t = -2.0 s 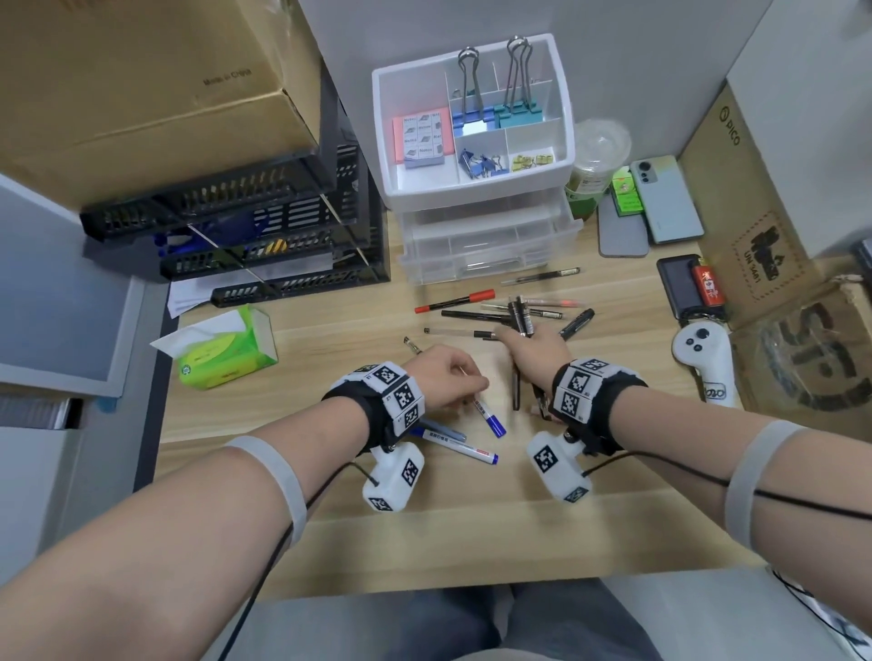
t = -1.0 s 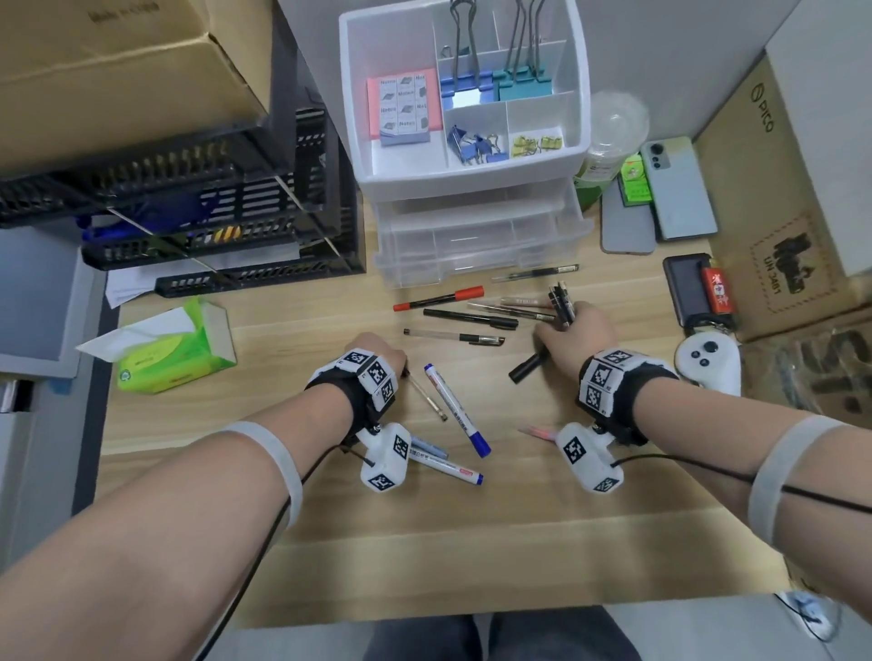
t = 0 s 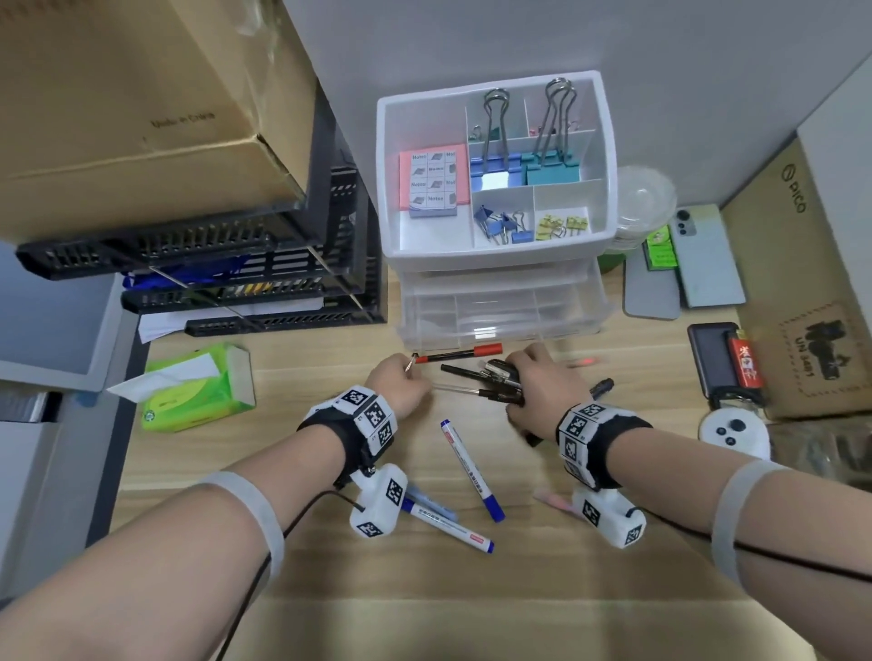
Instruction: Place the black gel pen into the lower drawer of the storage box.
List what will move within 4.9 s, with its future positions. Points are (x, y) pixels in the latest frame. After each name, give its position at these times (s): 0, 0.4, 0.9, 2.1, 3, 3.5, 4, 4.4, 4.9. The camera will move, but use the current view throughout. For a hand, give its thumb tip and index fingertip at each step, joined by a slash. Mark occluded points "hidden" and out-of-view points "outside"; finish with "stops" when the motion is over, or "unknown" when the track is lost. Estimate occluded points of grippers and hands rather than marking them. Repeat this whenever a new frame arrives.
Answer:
bunch of black gel pens: (503, 373) (522, 381) (516, 386) (543, 346) (542, 418) (549, 434) (519, 459) (544, 435) (533, 422)
slim clear gel pen: (410, 364) (487, 372) (455, 383) (488, 413) outside (555, 641) outside hidden hidden
black gel pen: (469, 373) (469, 373) (502, 403) (461, 376) (508, 447) (515, 480) hidden hidden hidden
clear gel pen with black cap: (474, 391) (491, 394) (489, 420) (455, 383) (492, 459) hidden hidden hidden hidden
left hand: (421, 379)/(421, 381) (456, 391)/(479, 364) (454, 401)/(467, 396) (443, 395)/(433, 402) (502, 458)/(497, 477) (483, 431)/(490, 456) (492, 425)/(495, 436) (520, 474)/(490, 496) (516, 491)/(468, 527)
right hand: (516, 409)/(512, 369) (531, 407)/(533, 380) (537, 404)/(532, 392) (559, 355)/(567, 351) (491, 415)/(508, 441) (502, 429)/(510, 434) (473, 460)/(472, 446) (505, 425)/(505, 430) (504, 400)/(510, 413)

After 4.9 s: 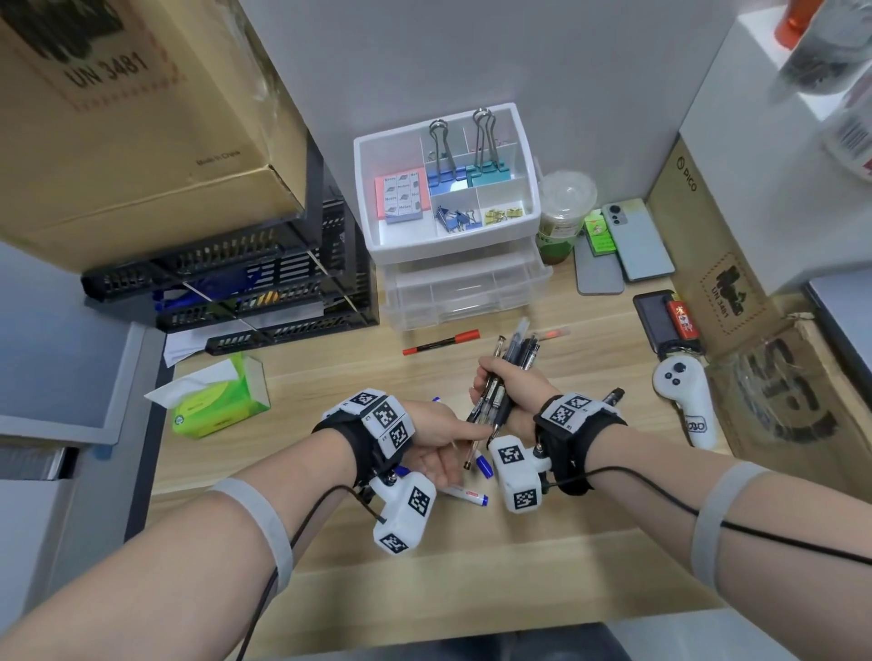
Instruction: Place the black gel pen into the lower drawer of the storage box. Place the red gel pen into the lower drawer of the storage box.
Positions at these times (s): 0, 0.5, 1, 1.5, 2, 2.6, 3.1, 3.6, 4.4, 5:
bunch of black gel pens: (503, 375) (498, 344) (433, 243) (436, 282) (435, 269) hidden hidden hidden hidden hidden
clear pen with orange-red cap: (546, 334) (546, 334) (546, 334) (546, 334) (546, 334) (546, 334) (546, 334) (546, 334) (546, 334) (518, 349)
clear top drawer: (466, 289) (466, 289) (466, 289) (466, 289) (450, 277) (458, 272) stops
clear middle drawer: hidden hidden hidden hidden hidden hidden (431, 288) (456, 289) (462, 313) (462, 313)
left hand: (494, 431)/(459, 472) (475, 429)/(476, 426) (396, 334)/(377, 335) (414, 328)/(380, 273) (417, 322)/(381, 253) (406, 298)/(385, 250) (392, 271)/(379, 252) (393, 270)/(385, 252) (363, 356)/(363, 364) (409, 394)/(421, 367)
right hand: (478, 362)/(483, 370) (462, 329)/(473, 340) (445, 264)/(445, 253) (440, 292)/(443, 278) (440, 307)/(445, 316) (448, 306)/(438, 284) (452, 300)/(449, 286) (476, 303)/(483, 292) (558, 367)/(552, 372) (542, 375)/(530, 366)

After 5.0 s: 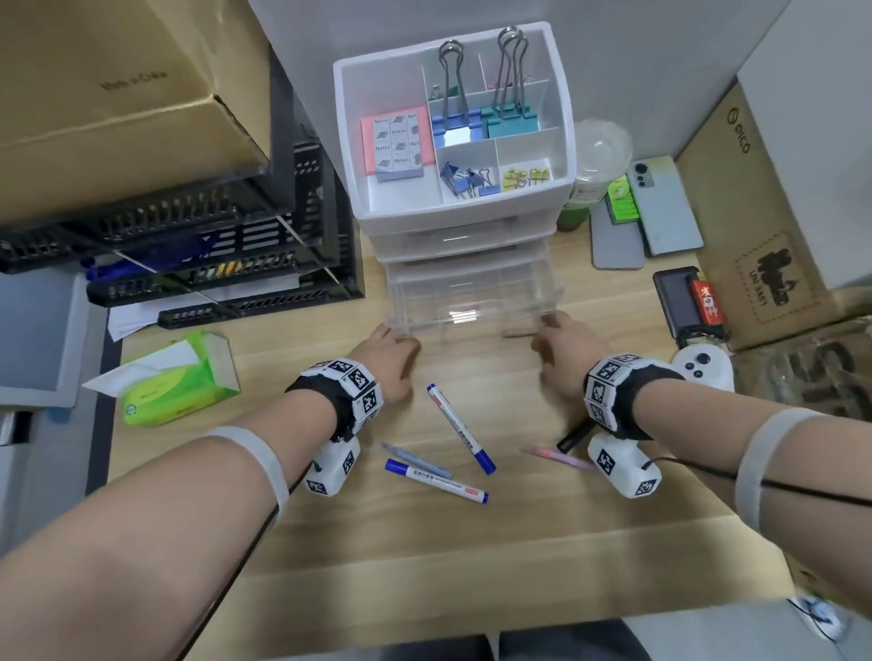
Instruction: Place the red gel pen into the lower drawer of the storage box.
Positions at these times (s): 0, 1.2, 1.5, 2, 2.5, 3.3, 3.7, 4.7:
red gel pen: hidden (402, 389) (419, 435) (428, 443) (420, 406) (500, 353) (455, 247) (436, 305)
light blue gel pen: (417, 461) (417, 461) (417, 461) (427, 464) hidden hidden hidden (454, 285)
pink pen: (561, 458) (561, 458) (555, 460) (544, 463) (506, 421) (515, 297) (459, 248) hidden
clear pen with orange-red cap: (525, 331) (531, 445) (533, 456) (545, 457) (507, 419) (509, 284) (449, 241) hidden
left hand: (401, 380)/(413, 347) (380, 409)/(387, 406) (390, 452)/(401, 440) (395, 451)/(406, 451) (404, 420)/(393, 432) (481, 377)/(456, 390) (403, 351)/(385, 353) (411, 334)/(377, 254)
right hand: (551, 361)/(537, 349) (540, 463)/(548, 455) (535, 466)/(542, 455) (544, 462)/(552, 452) (494, 429)/(514, 432) (488, 307)/(500, 325) (465, 263)/(466, 256) (466, 332)/(474, 337)

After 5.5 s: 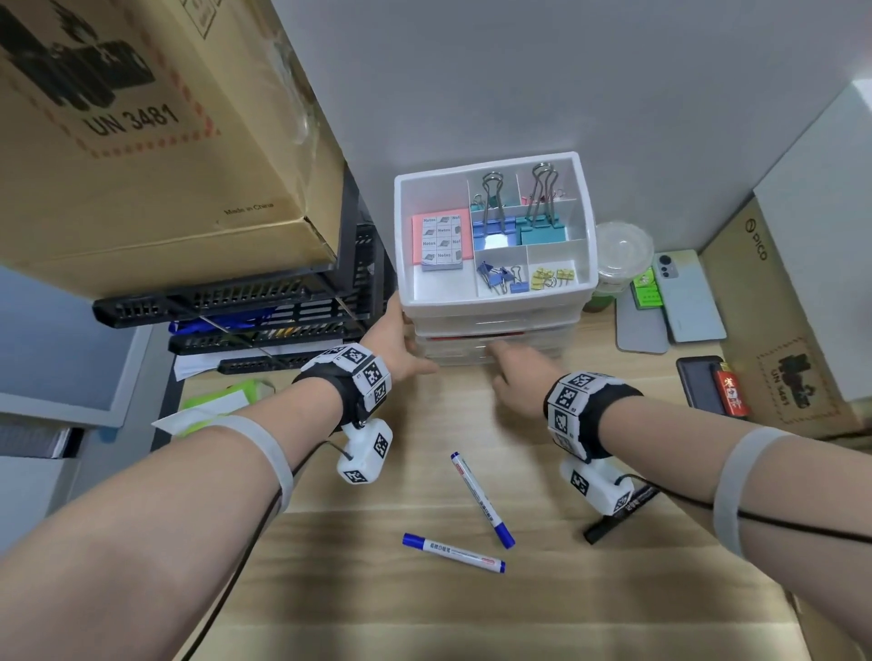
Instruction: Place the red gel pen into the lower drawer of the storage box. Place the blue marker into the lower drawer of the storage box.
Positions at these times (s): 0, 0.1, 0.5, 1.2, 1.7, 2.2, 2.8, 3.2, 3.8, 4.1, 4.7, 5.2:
blue-capped white marker: (482, 500) (482, 500) (482, 500) (482, 500) (482, 500) (482, 500) (493, 517) (478, 533) (505, 530) (504, 504) (476, 419) (471, 384)
blue-capped white marker: (454, 552) (454, 552) (454, 552) (454, 552) (454, 552) (454, 552) (454, 552) (474, 549) (491, 531) (485, 491) (475, 414) (470, 379)
black marker: (620, 515) (620, 515) (620, 515) (620, 515) (620, 515) (620, 515) (591, 547) (610, 490) (501, 506) hidden hidden hidden
clear bottom drawer: hidden (489, 358) (489, 358) (489, 358) (496, 368) (495, 393) stops
left hand: (438, 365)/(411, 294) (437, 357)/(411, 297) (442, 365)/(411, 329) (430, 407)/(392, 354) (426, 431)/(389, 379) (431, 469)/(412, 426) (446, 576)/(483, 492) (440, 537)/(467, 510) (477, 529)/(483, 521) (492, 506)/(499, 496) (407, 426)/(411, 402) (450, 430)/(428, 405)
right hand: (501, 373)/(490, 348) (502, 373)/(492, 350) (502, 387)/(499, 384) (506, 379)/(495, 372) (502, 357)/(494, 368) (498, 411)/(492, 419) (597, 481)/(611, 480) (597, 516)/(595, 496) (507, 511)/(509, 514) (490, 541)/(505, 537) (508, 428)/(509, 427) (502, 399)/(494, 386)

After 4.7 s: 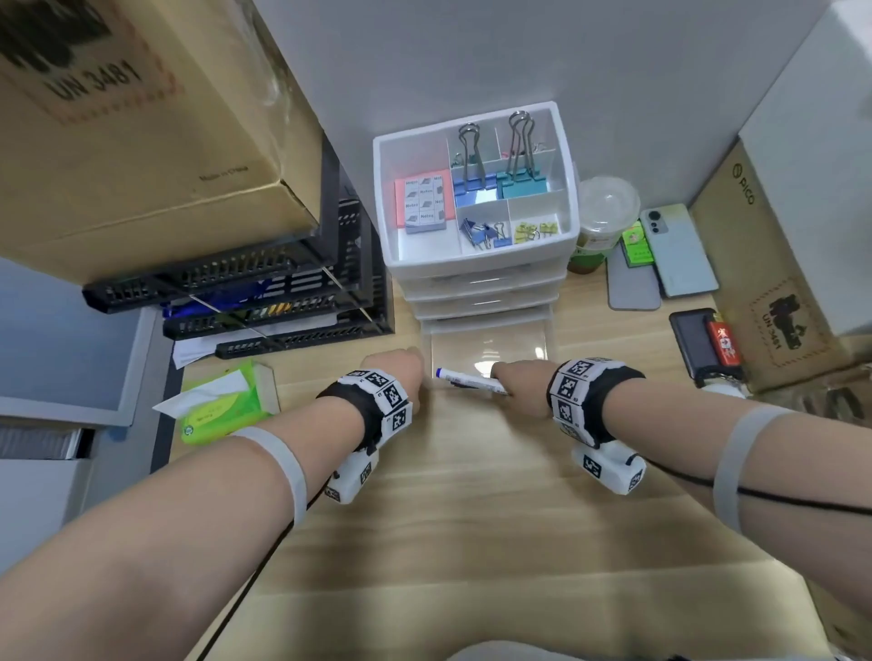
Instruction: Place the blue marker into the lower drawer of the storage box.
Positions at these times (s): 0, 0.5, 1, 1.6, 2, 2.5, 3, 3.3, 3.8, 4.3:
blue-capped white marker: (471, 384) (466, 351) (480, 372) (498, 360) (498, 360) hidden hidden hidden hidden hidden
blue-capped white marker: (470, 379) (464, 346) (467, 347) (482, 342) hidden hidden hidden hidden hidden hidden
black marker: hidden hidden (475, 361) (494, 350) hidden hidden hidden hidden hidden hidden
clear bottom drawer: (488, 349) (488, 349) (488, 349) (492, 352) (488, 325) stops
left hand: (404, 395)/(407, 372) (447, 396)/(423, 375) (448, 397)/(413, 340) (444, 333)/(405, 300) (442, 330)/(419, 302) (432, 330)/(416, 303) (434, 322)/(415, 299) (430, 335)/(409, 302) (440, 341)/(418, 314) (440, 329)/(416, 320)
right hand: (502, 390)/(504, 389) (496, 363)/(488, 352) (501, 354)/(491, 351) (497, 407)/(486, 398) (486, 374)/(474, 344) (484, 361)/(476, 331) (483, 361)/(477, 329) (482, 369)/(473, 336) (555, 315)/(563, 279) (555, 304)/(551, 294)

